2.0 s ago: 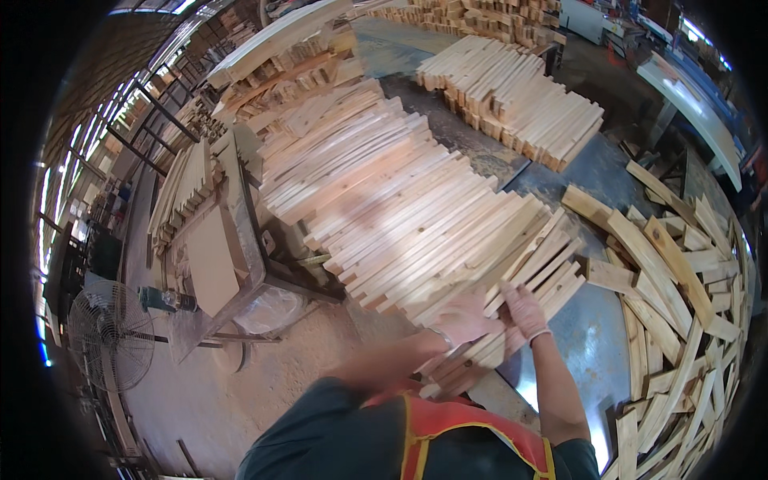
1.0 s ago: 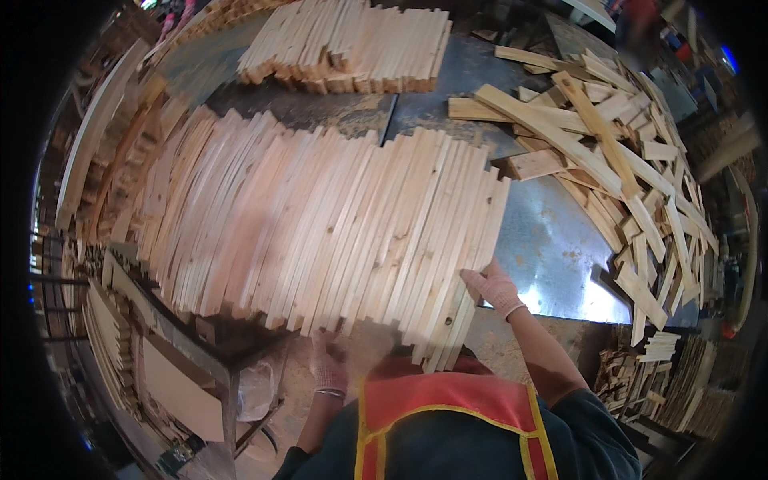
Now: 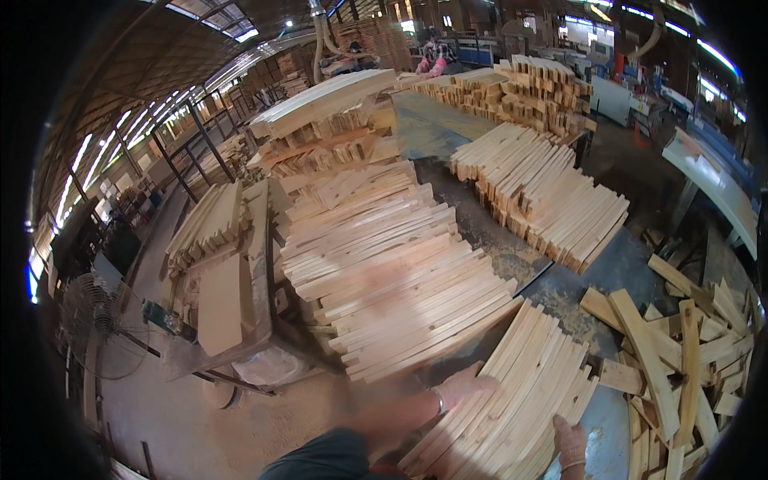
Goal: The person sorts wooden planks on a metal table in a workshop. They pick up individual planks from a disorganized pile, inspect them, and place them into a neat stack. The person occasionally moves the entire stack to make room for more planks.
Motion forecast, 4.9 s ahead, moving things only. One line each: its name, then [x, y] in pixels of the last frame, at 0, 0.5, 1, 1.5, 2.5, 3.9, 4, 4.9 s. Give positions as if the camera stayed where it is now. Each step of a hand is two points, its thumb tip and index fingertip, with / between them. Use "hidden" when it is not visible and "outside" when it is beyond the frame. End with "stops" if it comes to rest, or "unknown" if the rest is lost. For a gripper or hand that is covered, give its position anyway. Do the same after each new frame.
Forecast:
bundle of wooden planks: [510, 402] [617, 289] [490, 424] [500, 394] [502, 384] [486, 380] [501, 383] [515, 395]
left hand: [498, 384]/[480, 365] [522, 332]/[510, 233] [454, 380]/[471, 359] [424, 366]/[438, 357] [448, 380]/[453, 361] [369, 362]/[381, 367] [381, 392]/[389, 393] [455, 421]/[451, 392]
right hand: [558, 418]/[564, 412] [659, 394]/[669, 379] [511, 472]/[527, 458] [526, 456]/[541, 438] [523, 442]/[556, 432] [522, 429]/[533, 422] [531, 430]/[545, 421] [557, 427]/[554, 430]

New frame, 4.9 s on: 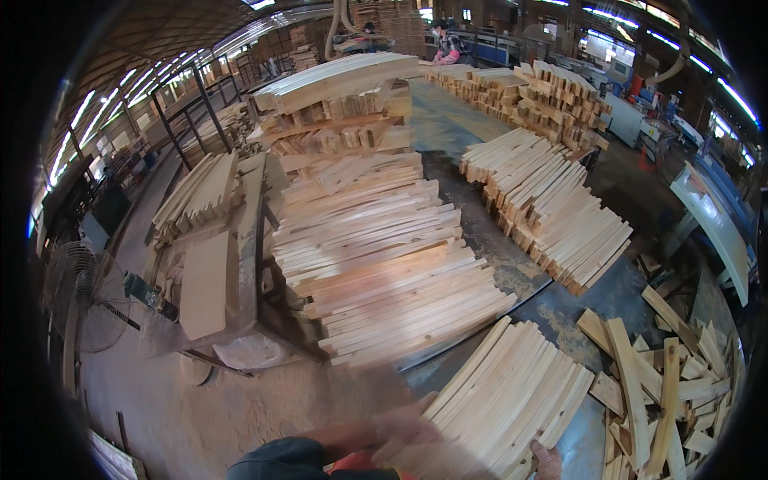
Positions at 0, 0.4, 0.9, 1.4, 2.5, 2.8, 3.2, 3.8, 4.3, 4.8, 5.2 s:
bundle of wooden planks: [498, 408] [502, 330] [332, 66] hidden hidden hidden hidden hidden hidden hidden hidden
pinkish wooden plank: [610, 394] hidden hidden hidden [545, 393] [515, 371] [466, 328] hidden hidden hidden hidden
dark yellow wooden plank: [667, 404] [667, 404] hidden hidden [666, 404] [596, 415] [461, 339] hidden hidden hidden hidden
short wooden plank: hidden hidden hidden hidden outside outside outside outside outside outside [622, 454]
pale wooden plank: hidden hidden hidden hidden [643, 479] [643, 479] [643, 479] [643, 479] outside [673, 461] [592, 390]
left hand: [438, 431]/[434, 399] [408, 388]/[406, 329] [282, 74]/[295, 83] [287, 104]/[286, 99] [517, 407]/[519, 405] [482, 388]/[487, 385] [415, 357]/[420, 335] [544, 408]/[572, 388] [632, 452]/[656, 441] [649, 429]/[674, 417] [501, 439]/[517, 411]
right hand: [535, 443]/[531, 445] [540, 389]/[540, 379] [394, 26]/[394, 35] [381, 77]/[380, 74] [643, 408]/[658, 402] [591, 417]/[600, 408] [421, 363]/[428, 357] outside outside outside [607, 458]/[607, 449]

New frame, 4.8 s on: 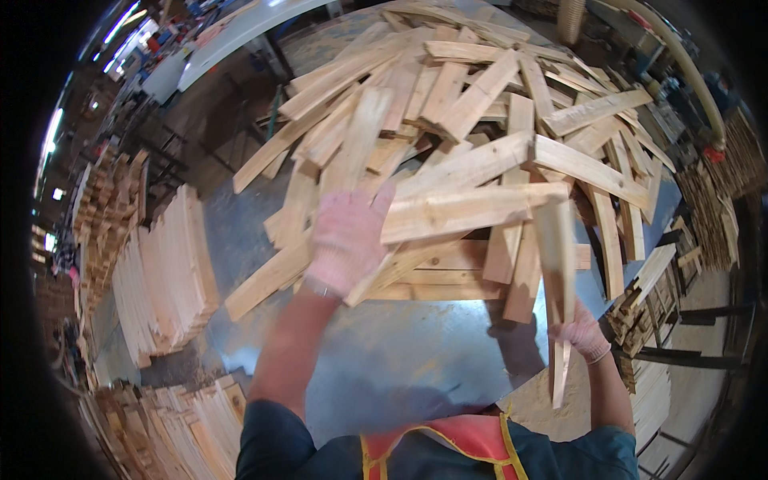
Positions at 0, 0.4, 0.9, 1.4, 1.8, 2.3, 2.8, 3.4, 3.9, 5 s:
short wooden plank: [558, 282] [371, 339] [272, 434] hidden hidden hidden hidden hidden hidden hidden
pale wooden plank: [454, 212] [286, 349] [260, 445] hidden hidden hidden hidden hidden hidden hidden
pale wooden plank: hidden hidden [389, 232] [395, 227] [411, 236] [443, 304] [308, 417] hidden hidden hidden
long curved wooden plank: [274, 276] [274, 276] [274, 276] [274, 276] [319, 247] [375, 323] [308, 412] hidden hidden hidden
tan wooden plank: hidden hidden hidden hidden hidden [484, 341] [357, 364] [274, 422] hidden hidden
light brown wooden plank: hidden hidden hidden hidden hidden hidden [543, 274] [543, 274] [540, 261] [345, 418]
left hand: [375, 245]/[379, 189] [329, 441]/[311, 409] [310, 466]/[281, 460] [266, 388]/[242, 365] [275, 295]/[268, 267] [385, 389]/[365, 358] [341, 464]/[330, 445] [297, 447]/[271, 438] [380, 286]/[357, 245] [354, 447]/[355, 436]
right hand: [548, 331]/[552, 291] [381, 340]/[374, 327] [299, 451]/[294, 446] [402, 240]/[392, 206] [418, 225]/[411, 218] [450, 310]/[431, 298] [347, 384]/[353, 357] [411, 327]/[415, 296] [546, 220]/[558, 211] [358, 433]/[354, 421]

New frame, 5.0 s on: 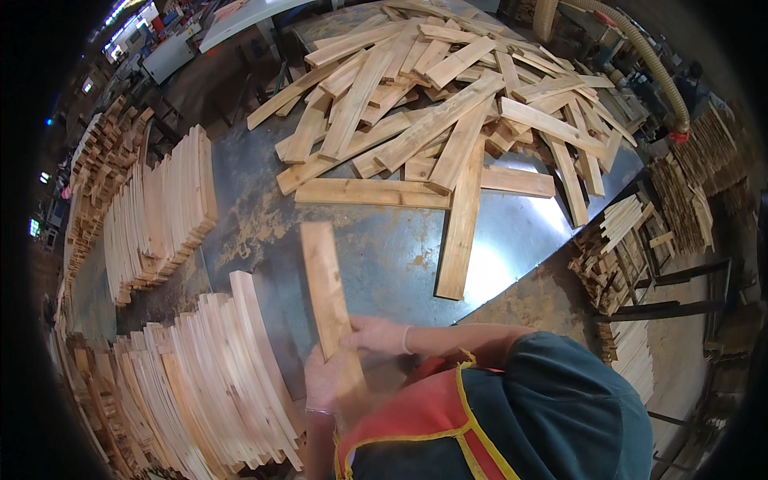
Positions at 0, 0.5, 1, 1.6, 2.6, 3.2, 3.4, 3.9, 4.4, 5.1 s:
light brown wooden plank: [332, 318] [263, 340] hidden hidden hidden hidden hidden hidden hidden hidden
pale wooden plank: [461, 144] [461, 144] [464, 150] [396, 204] [267, 352] hidden hidden hidden hidden hidden
yellowish wooden plank: [460, 228] [460, 228] [460, 228] [460, 228] [305, 342] hidden hidden hidden hidden hidden
pinkish knotted wooden plank: [482, 178] [482, 178] [482, 178] [482, 178] [482, 178] [407, 207] [370, 250] [323, 273] [277, 305] hidden
yellowish wooden plank: [373, 193] [373, 193] [373, 193] [373, 193] [373, 193] [373, 193] [390, 200] [332, 280] [287, 308] hidden
tan knotted wooden plank: hidden hidden hidden hidden hidden [496, 116] [496, 116] [496, 116] [496, 116] [471, 138]
pale knotted wooden plank: hidden hidden hidden hidden hidden [551, 162] [551, 162] [551, 162] [551, 162] [549, 179]
left hand: [339, 356]/[341, 349] [301, 324]/[271, 307] [409, 187]/[400, 160] [397, 267]/[380, 245] [321, 360]/[296, 348] [395, 282]/[379, 269] [368, 261]/[377, 254] [339, 303]/[328, 307] [319, 332]/[292, 315] [456, 208]/[435, 172]
right hand: [344, 336]/[341, 330] [484, 161]/[485, 158] [464, 132]/[467, 134] [416, 242]/[412, 223] [356, 346]/[349, 335] [417, 227]/[414, 207] [405, 224]/[401, 194] [360, 351]/[357, 327] [420, 321]/[410, 300] [551, 161]/[573, 168]

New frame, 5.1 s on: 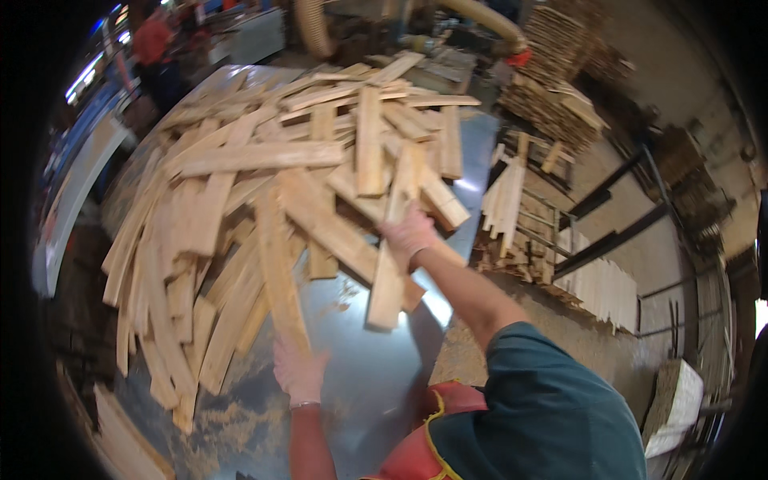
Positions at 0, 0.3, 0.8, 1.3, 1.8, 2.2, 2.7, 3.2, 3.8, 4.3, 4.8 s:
tan knotted wooden plank: [281, 276] [304, 323] outside outside hidden hidden hidden hidden hidden hidden hidden
pale knotted wooden plank: [397, 236] [383, 268] [307, 445] outside hidden hidden hidden hidden hidden hidden hidden
curved wooden plank: hidden hidden [413, 259] [413, 259] [406, 236] [268, 286] outside hidden hidden hidden hidden
long pale wooden plank: hidden hidden hidden hidden [326, 184] [326, 184] [326, 184] [326, 184] [326, 184] [284, 280] [249, 397]
curved pale wooden plank: hidden hidden hidden hidden hidden hidden hidden hidden [370, 159] [374, 153] [373, 271]
left hand: [318, 355]/[275, 334] [335, 397]/[306, 365] outside outside [351, 429]/[315, 410] [346, 434]/[310, 419] outside unknown
right hand: [385, 224]/[417, 205] [371, 274]/[397, 237] [330, 469]/[309, 439] outside [359, 207]/[358, 213] [339, 340]/[333, 326] [325, 478]/[296, 478] [358, 474]/[340, 460] [353, 266]/[368, 247] [386, 193]/[402, 171] [383, 312]/[374, 287]

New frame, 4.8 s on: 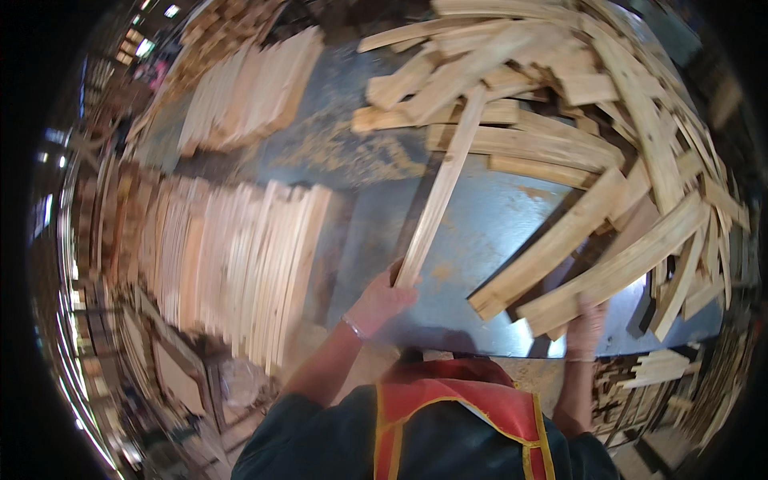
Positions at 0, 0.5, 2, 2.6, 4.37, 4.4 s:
long pale wooden plank: [442, 186] [286, 265] [223, 294] [196, 286] [184, 289] [184, 289]
curved pale wooden plank: [622, 269] [347, 281] [304, 285] hidden hidden hidden
tan wooden plank: [550, 245] [550, 245] [576, 247] [448, 305] [396, 291] [379, 290]
left hand: [413, 294]/[413, 264] [303, 341]/[274, 308] [241, 304]/[246, 296] [213, 294]/[219, 283] [259, 354]/[255, 344] [258, 357]/[253, 347]
right hand: [584, 291]/[596, 273] [344, 316]/[360, 293] [504, 271]/[546, 268] [324, 346]/[335, 312] [404, 269]/[408, 253] [384, 268]/[387, 253]

